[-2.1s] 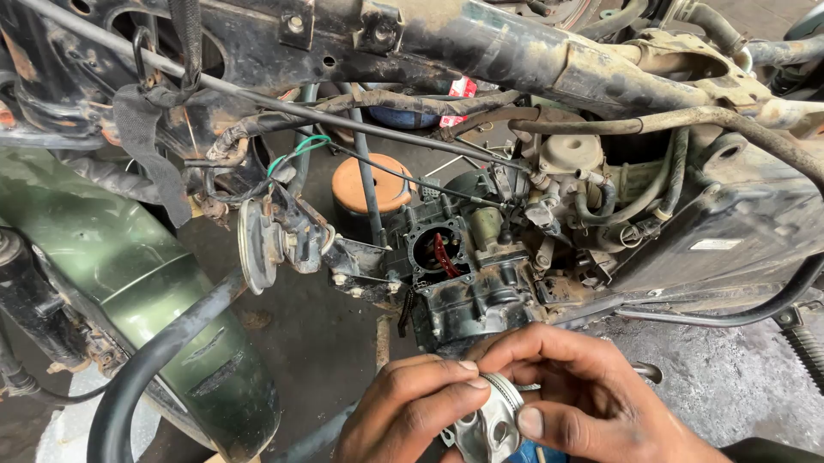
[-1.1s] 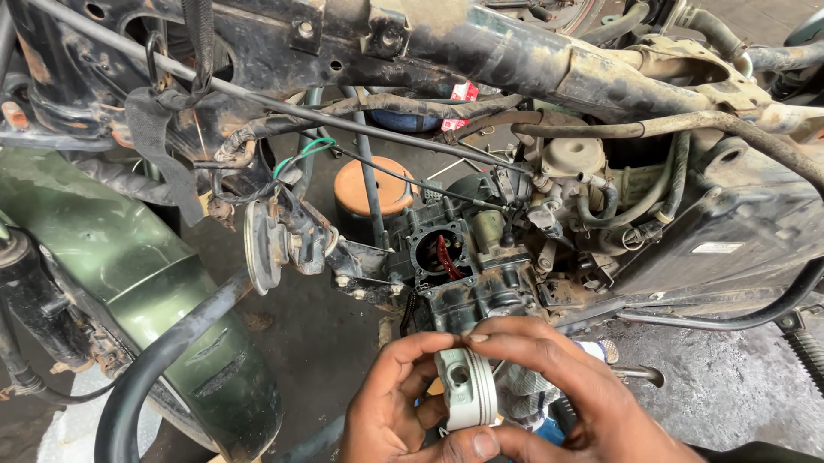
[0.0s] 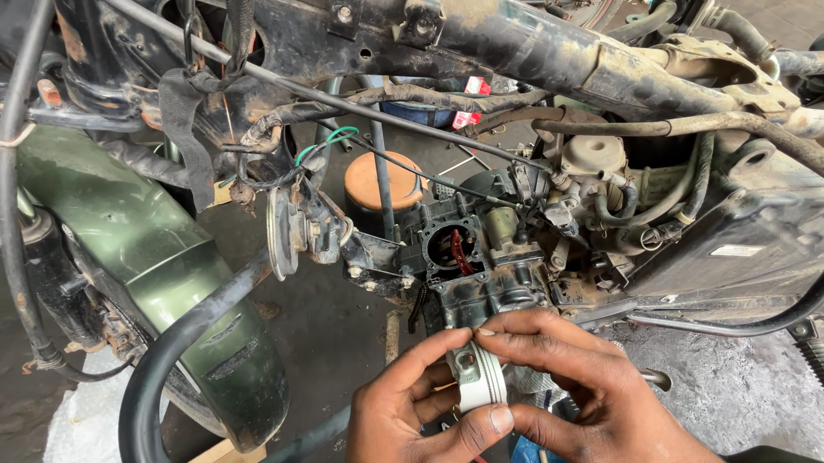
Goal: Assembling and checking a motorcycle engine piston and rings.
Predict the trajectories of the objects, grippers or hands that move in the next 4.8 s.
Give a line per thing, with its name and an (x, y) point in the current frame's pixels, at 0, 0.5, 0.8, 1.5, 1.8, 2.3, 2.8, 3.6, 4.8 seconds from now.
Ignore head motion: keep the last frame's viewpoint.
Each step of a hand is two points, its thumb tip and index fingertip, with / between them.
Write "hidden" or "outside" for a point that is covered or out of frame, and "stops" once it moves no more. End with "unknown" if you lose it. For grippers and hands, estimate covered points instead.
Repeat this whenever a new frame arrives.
left hand: (488, 400)/(462, 330) (478, 391)/(457, 318) (477, 398)/(455, 314) (472, 381)/(432, 295) (467, 392)/(434, 295) (465, 393)/(430, 297) (468, 397)/(429, 297) (472, 396)/(440, 302) (480, 423)/(470, 339)
right hand: (504, 425)/(478, 343) (507, 413)/(481, 333) (501, 412)/(476, 339) (506, 410)/(484, 336) (504, 417)/(477, 339) (499, 425)/(475, 342) (501, 425)/(473, 344) (503, 422)/(479, 337) (506, 427)/(496, 371)

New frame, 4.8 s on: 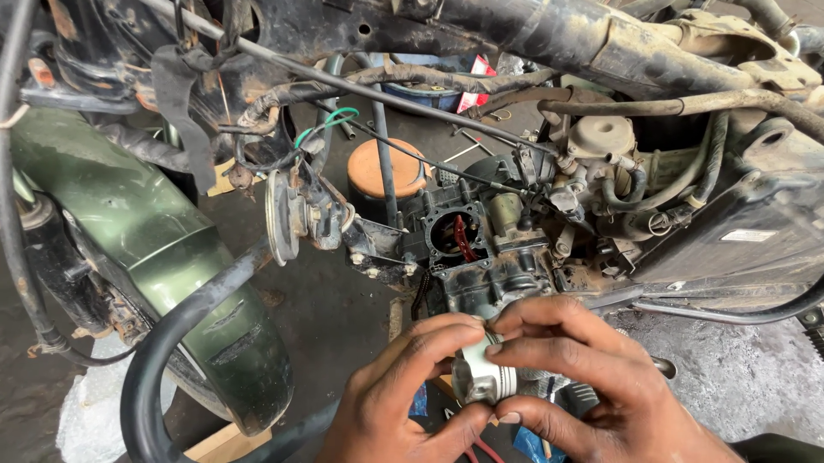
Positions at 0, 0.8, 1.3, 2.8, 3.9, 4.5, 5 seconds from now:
silver piston with rings: (485, 370) (481, 371) (482, 375) (505, 375) (479, 367) (480, 353) (493, 361)
left hand: (482, 414)/(472, 328) (483, 410)/(471, 328) (486, 418)/(473, 330) (510, 433)/(520, 387) (484, 386)/(455, 294) (490, 385)/(460, 311) (494, 399)/(480, 340)
right hand: (508, 418)/(499, 361) (514, 414)/(497, 350) (516, 417)/(502, 355) (532, 396)/(510, 354) (509, 404)/(490, 335) (509, 392)/(479, 316) (516, 401)/(503, 333)

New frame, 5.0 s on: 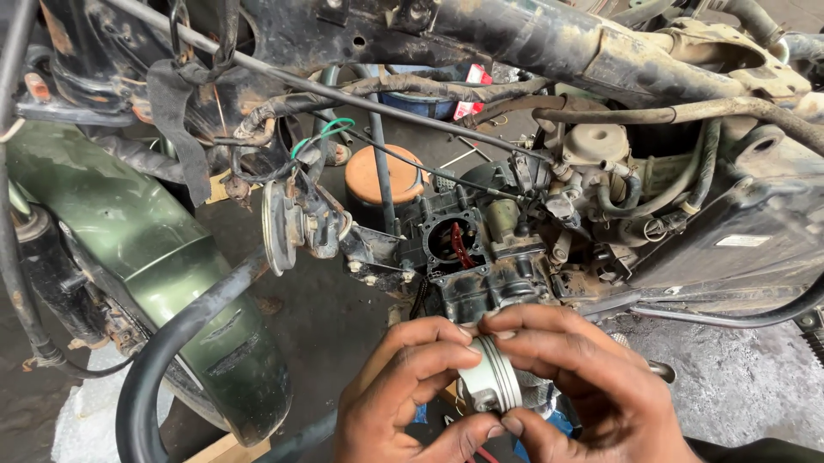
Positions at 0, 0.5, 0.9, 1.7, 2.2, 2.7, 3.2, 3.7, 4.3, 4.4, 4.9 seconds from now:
silver piston with rings: (489, 377) (488, 387) (494, 389) (492, 381) (493, 389) (488, 381) (486, 379) (479, 391) (495, 371) (493, 376) (488, 383)
left hand: (492, 414)/(476, 354) (481, 401)/(481, 343) (485, 416)/(484, 358) (462, 398)/(463, 334) (480, 418)/(474, 347) (466, 397)/(462, 338) (459, 376)/(463, 354) (445, 349)/(456, 372) (498, 424)/(488, 326) (496, 417)/(484, 332) (490, 418)/(476, 337)
right hand: (512, 418)/(499, 348) (496, 440)/(481, 342) (509, 431)/(489, 340) (506, 433)/(508, 319) (500, 441)/(510, 330) (506, 439)/(513, 326) (516, 422)/(495, 321) (486, 438)/(466, 356) (510, 406)/(493, 326) (507, 405)/(499, 336) (507, 425)/(488, 354)

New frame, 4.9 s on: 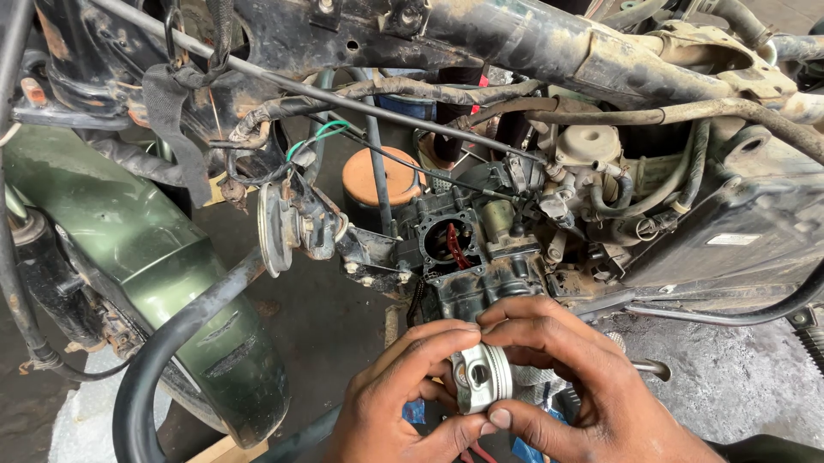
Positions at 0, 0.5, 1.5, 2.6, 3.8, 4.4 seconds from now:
silver piston with rings: (482, 377) (491, 414) (501, 446) (498, 440) (475, 386) (483, 385)
left hand: (484, 411)/(470, 332) (488, 453)/(484, 370) (468, 436)/(503, 411) (462, 444)/(497, 400) (469, 415)/(461, 356) (484, 410)/(471, 345)
right hand: (499, 417)/(481, 347) (533, 408)/(520, 393) outside/(543, 433) (533, 444)/(540, 431) (513, 449)/(497, 360) (492, 429)/(495, 363)

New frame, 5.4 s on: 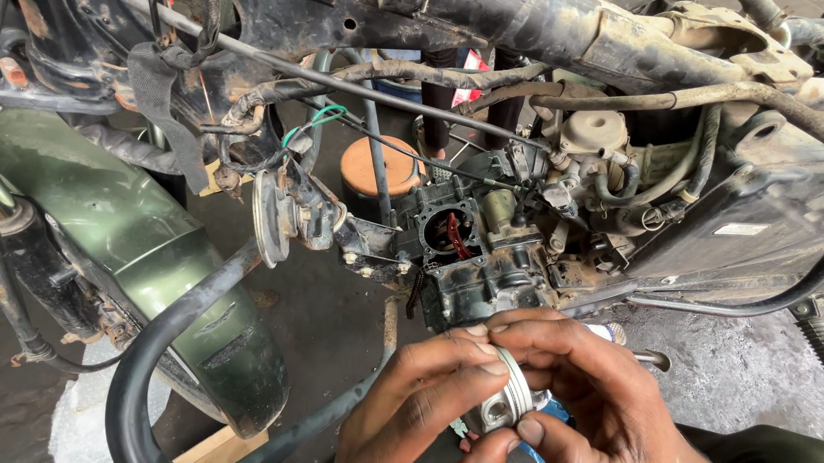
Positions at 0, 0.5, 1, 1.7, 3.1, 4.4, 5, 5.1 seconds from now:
silver piston with rings: (498, 394) (494, 387) (475, 389) (476, 412) (468, 364) (481, 369) (502, 393) (503, 398)
left hand: (511, 434)/(501, 374) (499, 426)/(495, 361) (462, 388)/(441, 295) (474, 441)/(447, 354) (479, 392)/(449, 320) (491, 405)/(458, 320) (506, 433)/(483, 340) (507, 435)/(485, 343)
right hand: (524, 416)/(498, 343) (519, 416)/(504, 346) (493, 427)/(517, 369) (493, 442)/(537, 373) (518, 363)/(492, 322) (521, 373)/(490, 327) (528, 452)/(509, 371) (531, 455)/(512, 378)

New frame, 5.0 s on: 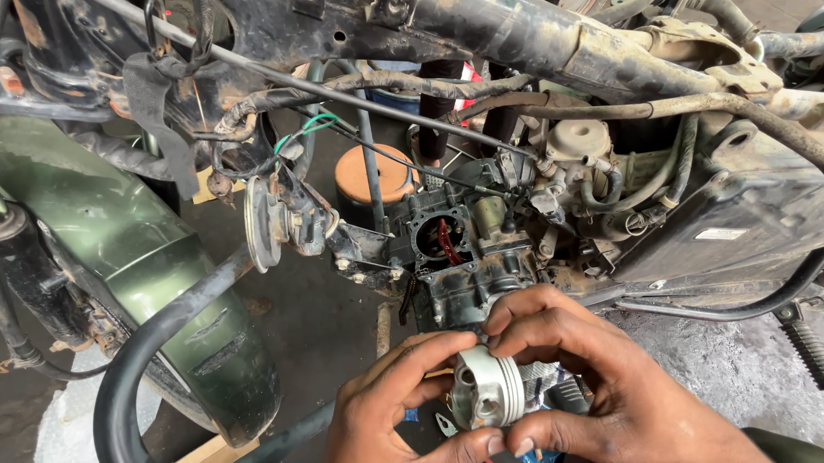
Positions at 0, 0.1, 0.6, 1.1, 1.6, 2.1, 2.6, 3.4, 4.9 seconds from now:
silver piston with rings: (488, 388) (490, 393) (489, 392) (487, 384) (493, 393) (493, 405) (492, 411) (501, 417) (493, 395)
left hand: (493, 428)/(471, 338) (492, 429)/(473, 340) (494, 436)/(471, 343) (484, 426)/(477, 350) (477, 425)/(479, 370) (479, 427)/(484, 378) (476, 415)/(477, 377) (478, 438)/(495, 391) (484, 437)/(491, 369)
right hand: (513, 445)/(494, 366) (516, 448)/(498, 373) (522, 428)/(498, 367) (524, 410)/(510, 343) (529, 412)/(527, 346) (521, 432)/(532, 352) (578, 439)/(533, 373) (524, 428)/(483, 370) (536, 402)/(486, 359)

